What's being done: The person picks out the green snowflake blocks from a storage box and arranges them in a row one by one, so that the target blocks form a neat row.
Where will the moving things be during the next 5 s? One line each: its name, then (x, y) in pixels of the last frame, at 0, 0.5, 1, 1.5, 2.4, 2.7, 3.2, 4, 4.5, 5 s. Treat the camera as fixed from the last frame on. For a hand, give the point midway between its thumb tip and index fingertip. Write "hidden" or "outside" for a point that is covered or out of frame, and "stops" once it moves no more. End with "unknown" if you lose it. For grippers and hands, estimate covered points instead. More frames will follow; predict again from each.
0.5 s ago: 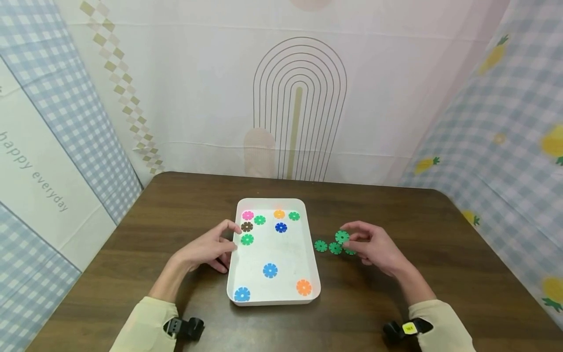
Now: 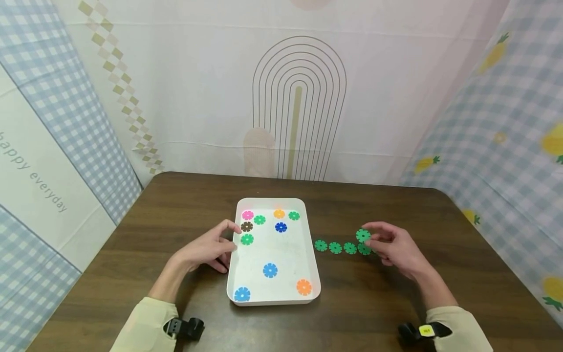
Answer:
green snowflake block: (363, 236) (389, 235) (401, 240) (405, 246) stops
right hand: (366, 235) (390, 233) (400, 239) (406, 246) (408, 249) (408, 241) (349, 213) (266, 221) (254, 229) (252, 236)

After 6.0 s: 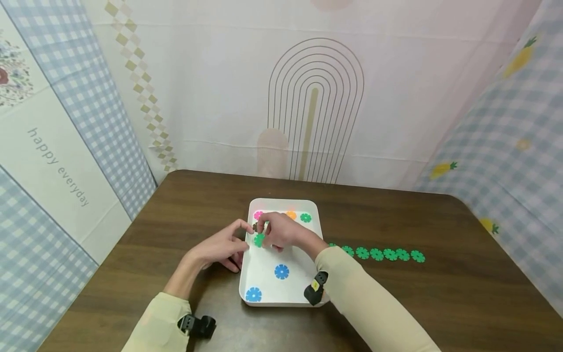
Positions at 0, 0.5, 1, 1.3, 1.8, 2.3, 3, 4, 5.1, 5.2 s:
green snowflake block: (259, 240) (267, 238) (280, 228) (294, 225) (315, 226) (334, 235) (354, 242) (389, 244) (436, 252) (437, 255)
right hand: (263, 239) (269, 235) (282, 224) (296, 220) (319, 221) (337, 232) (357, 238) (392, 241) (439, 249) (438, 252)

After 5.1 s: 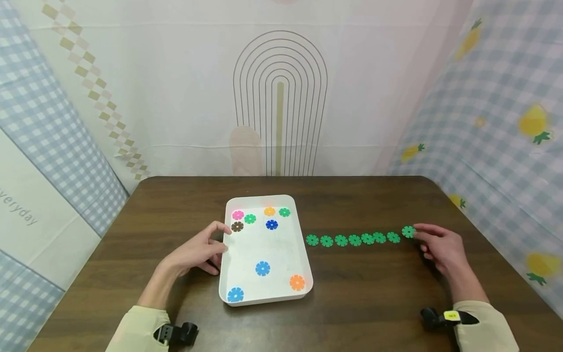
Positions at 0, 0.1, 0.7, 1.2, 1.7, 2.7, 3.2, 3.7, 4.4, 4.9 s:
right hand: (412, 229) (412, 231) (414, 236) (416, 228) (336, 192) (254, 204) (254, 215) (252, 219) (252, 218) (252, 213)

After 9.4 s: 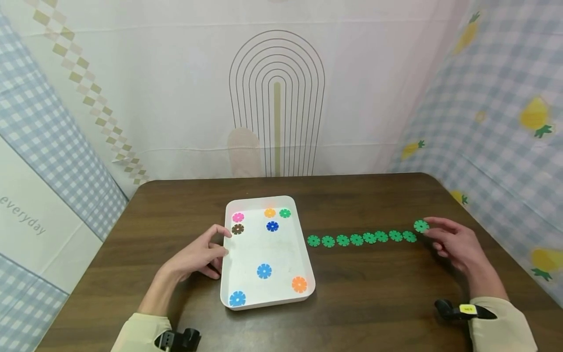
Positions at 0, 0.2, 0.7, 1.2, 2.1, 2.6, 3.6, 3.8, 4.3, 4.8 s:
right hand: (423, 225) (425, 228) (428, 234) (431, 229) (300, 203) (289, 209) (286, 214) stops

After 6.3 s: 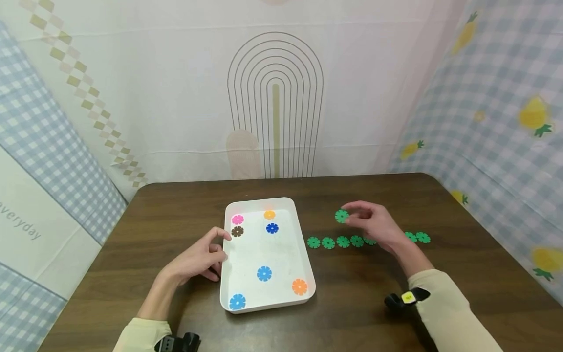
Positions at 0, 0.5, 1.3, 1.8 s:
green snowflake block: (341, 216) (396, 215) (440, 237) hidden
right hand: (345, 215) (399, 214) (445, 235) unknown

